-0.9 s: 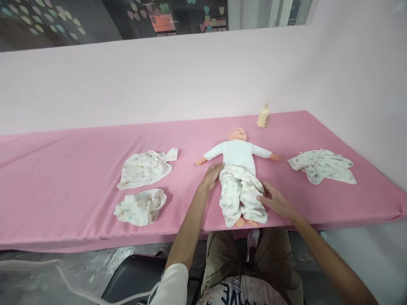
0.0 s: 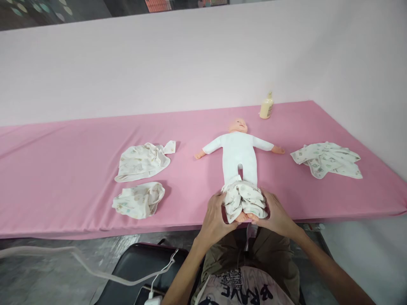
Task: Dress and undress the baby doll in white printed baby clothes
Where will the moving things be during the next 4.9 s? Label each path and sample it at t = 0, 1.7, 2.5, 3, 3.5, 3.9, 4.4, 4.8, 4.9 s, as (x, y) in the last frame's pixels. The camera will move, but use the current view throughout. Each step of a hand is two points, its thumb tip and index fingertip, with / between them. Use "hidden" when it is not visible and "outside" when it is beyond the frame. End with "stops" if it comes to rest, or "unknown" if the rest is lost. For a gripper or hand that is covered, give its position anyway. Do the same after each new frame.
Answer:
white baby pants with green print: (244, 200) (247, 228) (257, 263) (272, 217) (297, 159) (342, 154) (350, 170) (306, 226) (301, 228)
right hand: (253, 219)/(255, 188) (266, 233)/(260, 225) (308, 227)/(290, 221) (305, 173)/(305, 172) (339, 113)/(359, 129) (318, 146)/(370, 117) (400, 70)/outside (293, 176)/(285, 175) (303, 201)/(279, 183)

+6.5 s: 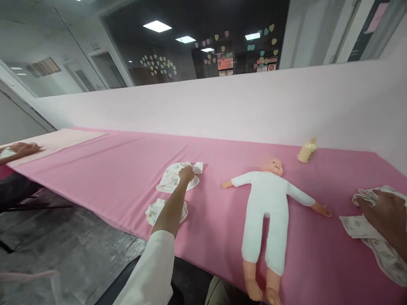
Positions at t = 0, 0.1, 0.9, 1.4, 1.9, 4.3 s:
white baby pants with green print: (370, 197) (370, 197) (389, 199) stops
white long-sleeved baby shirt with pastel print: (177, 177) (180, 178) (263, 249) (261, 241) (269, 255) (209, 201)
left hand: (195, 173)/(193, 169) (195, 170)/(195, 170) (246, 241)/(237, 238) (195, 204)/(190, 207) (243, 222)/(244, 223) unknown
right hand: (358, 194)/(368, 185) (354, 196)/(358, 186) (276, 219)/(274, 225) (352, 230)/(334, 226) (335, 237)/(331, 242) (279, 183)/(275, 191)

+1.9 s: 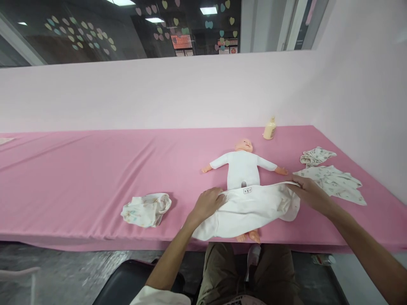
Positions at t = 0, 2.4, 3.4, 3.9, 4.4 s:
baby doll with white body: (244, 172) (243, 172) (275, 167) (276, 172) (271, 171)
white long-sleeved baby shirt with pastel print: (247, 209) (191, 187) (191, 187) (231, 180) (233, 171)
right hand: (287, 184)/(285, 188) (249, 158)/(247, 166) (291, 153)/(285, 154) (289, 157)/(283, 157) (284, 158)/(280, 158)

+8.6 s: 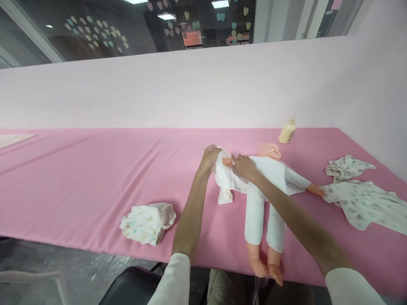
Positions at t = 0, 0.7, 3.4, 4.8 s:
baby doll with white body: (266, 183) (267, 184) (258, 183) (258, 183)
white long-sleeved baby shirt with pastel print: (228, 177) (236, 178) hidden (280, 179)
left hand: (221, 150)/(218, 152) (242, 166)/(243, 162) (283, 165)/(285, 158) (290, 166)/(299, 157)
right hand: (233, 164)/(233, 157) (247, 157)/(246, 155) unknown

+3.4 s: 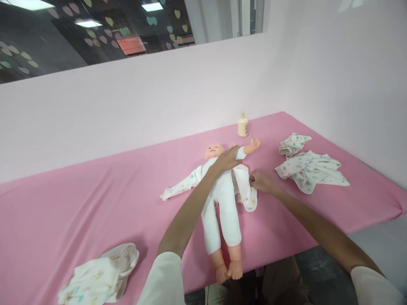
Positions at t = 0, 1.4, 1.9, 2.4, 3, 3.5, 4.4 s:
left hand: (239, 161)/(240, 154) (246, 160)/(251, 149) (245, 158)/(248, 150) (251, 156)/(246, 153) (251, 162)/(246, 162) (242, 165)/(245, 163) (212, 176)/(211, 171)

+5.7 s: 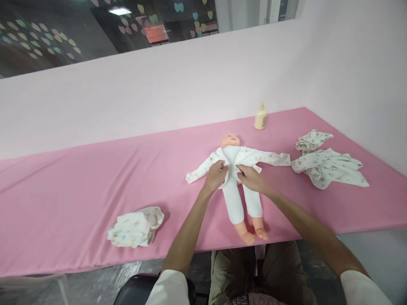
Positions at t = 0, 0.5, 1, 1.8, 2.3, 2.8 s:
white long-sleeved baby shirt with pastel print: (238, 162) (229, 165) (233, 162) stops
left hand: (227, 166)/(225, 169) (223, 151)/(219, 157) (222, 146)/(222, 152) (220, 146)/(221, 150) (223, 146)/(227, 145) (226, 147)/(230, 147)
right hand: (240, 172)/(242, 175) (234, 152)/(236, 152) unknown

